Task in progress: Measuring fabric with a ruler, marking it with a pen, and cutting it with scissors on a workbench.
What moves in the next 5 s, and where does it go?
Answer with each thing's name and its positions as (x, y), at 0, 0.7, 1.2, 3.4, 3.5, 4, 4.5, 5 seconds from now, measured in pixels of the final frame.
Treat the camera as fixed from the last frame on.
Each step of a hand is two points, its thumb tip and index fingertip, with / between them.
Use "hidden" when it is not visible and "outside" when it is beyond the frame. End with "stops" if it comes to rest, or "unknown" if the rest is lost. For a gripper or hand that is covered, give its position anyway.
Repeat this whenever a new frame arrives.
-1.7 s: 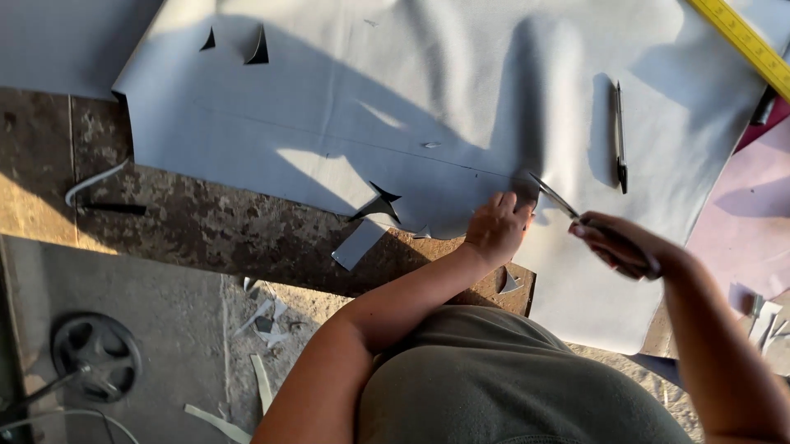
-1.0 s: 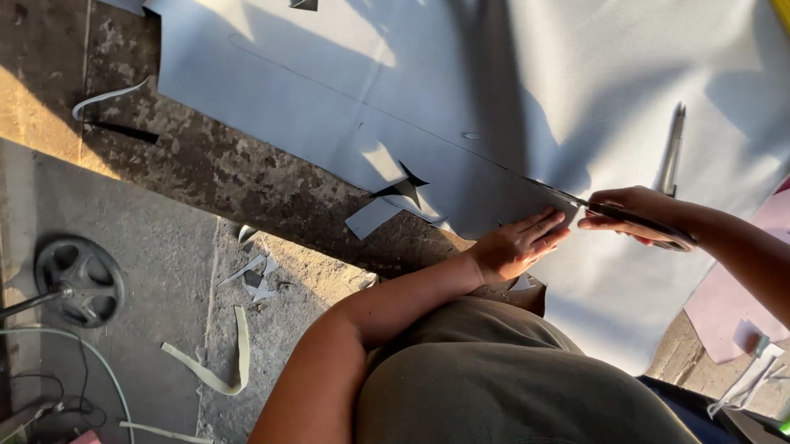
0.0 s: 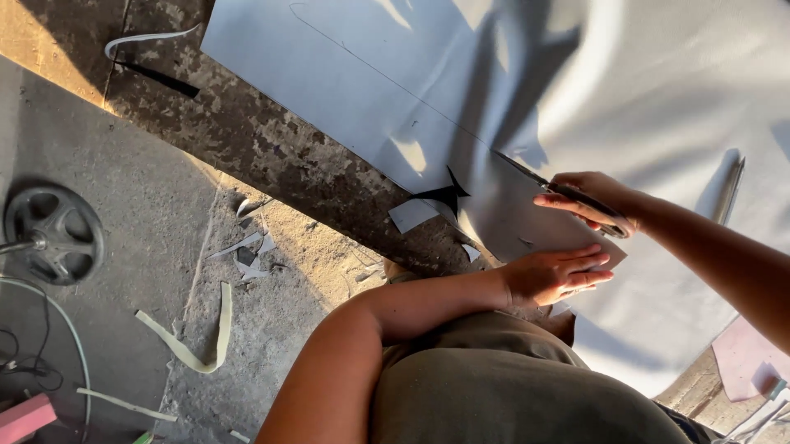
scissors with dark red handles: (558, 190) (482, 149) (421, 123) hidden (714, 313) (531, 275) (533, 241) (540, 213)
large light grey fabric sheet: (555, 111) (508, 78) (462, 47) (492, 25) stops
cut fabric piece, grey and black: hidden hidden hidden (664, 193) (670, 195) (683, 195) (672, 185) (655, 182)
left hand: (586, 286)/(609, 274) (584, 314)/(611, 303) (586, 317)/(614, 311) (676, 242)/(704, 214) (585, 213)/(600, 199) (515, 211)/(523, 187) (519, 197)/(517, 197) (521, 197)/(517, 196)
right hand: (537, 200)/(555, 205) (462, 165)/(480, 168) (401, 137)/(427, 139) (752, 285)/(733, 283) (679, 297)/(661, 299) (524, 270)/(514, 270) (518, 230)/(513, 242) (536, 186)/(524, 213)

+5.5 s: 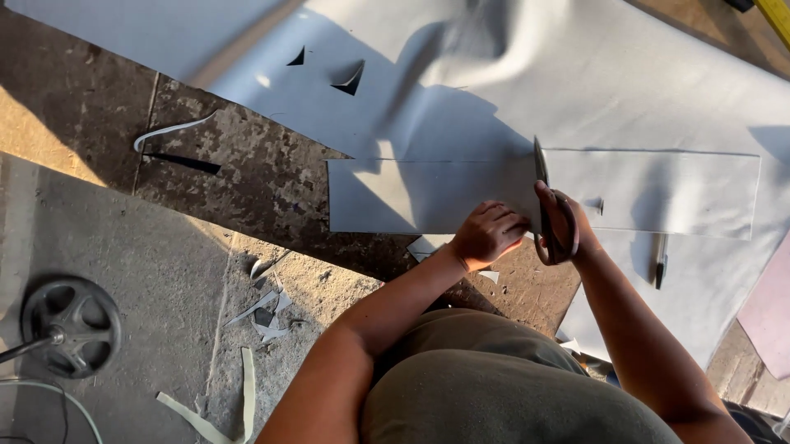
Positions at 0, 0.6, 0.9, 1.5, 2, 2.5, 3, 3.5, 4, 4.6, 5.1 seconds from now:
scissors with dark red handles: (548, 203) (460, 203) (518, 198) (533, 201) (581, 186) (594, 221) (617, 264) (550, 299) (559, 299) (565, 306) (558, 202)
cut fabric piece, grey and black: (432, 197) (525, 211) (471, 209) (487, 215) (496, 221) (496, 243) (520, 252) (532, 254) (534, 260) (505, 278) (444, 167)
left hand: (528, 234)/(523, 231) (415, 179)/(435, 176) (433, 193)/(428, 189) (474, 206)/(455, 191) (466, 206)/(457, 203) (503, 230)/(499, 220) (536, 246)/(522, 221) (552, 250)/(529, 221) (562, 258)/(540, 232) (539, 267)/(536, 236) (436, 166)/(382, 113)
right hand: (539, 184)/(543, 202) (445, 228)/(458, 190) (503, 211)/(518, 190) (525, 211)/(538, 200) (552, 195)/(566, 177) (541, 226)/(570, 211) (564, 255)/(606, 245) (518, 302)/(533, 273) (529, 310)/(539, 282) (528, 320)/(543, 283) (543, 208)/(575, 193)

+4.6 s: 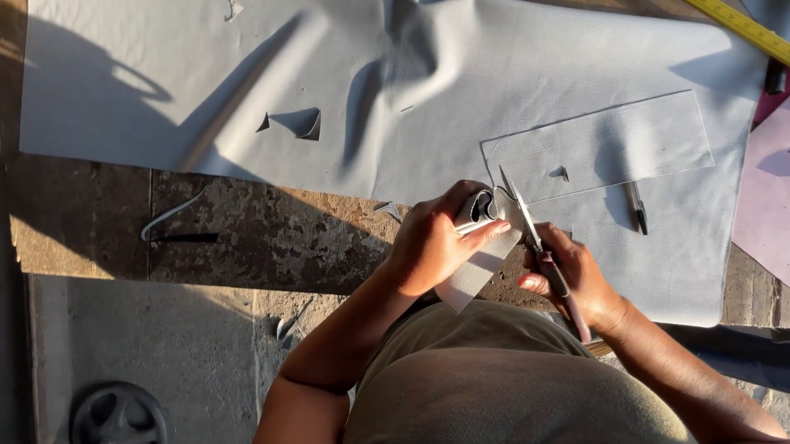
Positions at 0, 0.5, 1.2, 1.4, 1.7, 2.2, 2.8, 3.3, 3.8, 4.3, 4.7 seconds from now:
scissors with dark red handles: (543, 257) (525, 175) (569, 177) (572, 178) (570, 172) (561, 167) (580, 152) (597, 150) (590, 169) (526, 228) (493, 242)
cut fabric piece, grey and black: (481, 247) (412, 172) (391, 163) stops
cut fabric piece, grey and black: (597, 148) (597, 148) (513, 176) (525, 176) (530, 174) (522, 181) (519, 179) (507, 177) (509, 189) (470, 177) (414, 202)
left hand: (495, 221)/(483, 194) (396, 168)/(337, 137) (482, 187)/(460, 184) (508, 182)/(473, 178) (493, 188)/(475, 179) (494, 188)/(469, 177) (491, 184)/(480, 180) (461, 161)/(460, 148) (498, 184)/(492, 178) (473, 177)/(451, 150) (435, 191)/(418, 154)
right hand: (512, 279)/(521, 244) (513, 184)/(535, 162) (541, 183)/(560, 169) (550, 178)/(566, 166) (556, 159)/(575, 162) (554, 172)/(570, 158) (557, 159)/(572, 141) (552, 169)/(576, 141) (538, 176)/(575, 154) (503, 228)/(505, 216) (461, 251)/(472, 245)

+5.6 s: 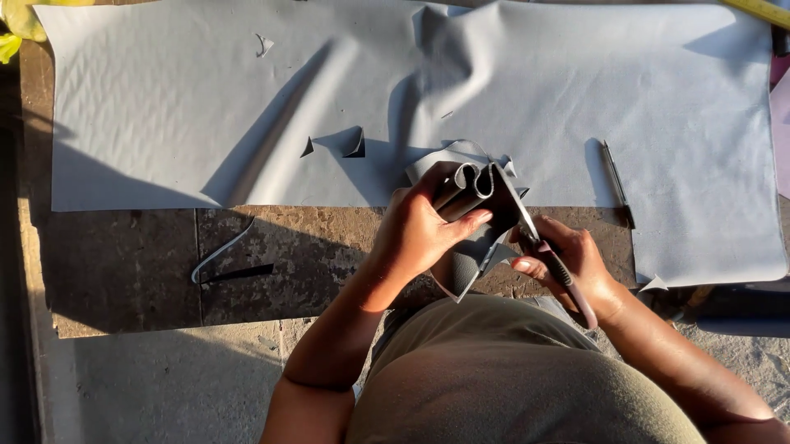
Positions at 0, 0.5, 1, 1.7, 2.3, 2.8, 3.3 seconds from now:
scissors with dark red handles: (538, 247) (553, 240) (551, 244) (570, 251) (628, 168) (678, 167) (678, 167)
cut fabric piece, grey and black: (475, 228) (478, 201) (508, 205) (517, 229) (495, 164) (467, 197) (533, 144)
left hand: (487, 209)/(468, 170) (485, 182)/(444, 160) (520, 190)/(478, 166) (530, 210)/(501, 160) (483, 152)/(465, 149) (452, 207)/(425, 180) (511, 140)/(498, 147)
right hand: (509, 262)/(518, 241) (540, 255)/(524, 225) (528, 258)/(531, 215) (543, 277)/(548, 242) (620, 185)/(639, 164) outside outside

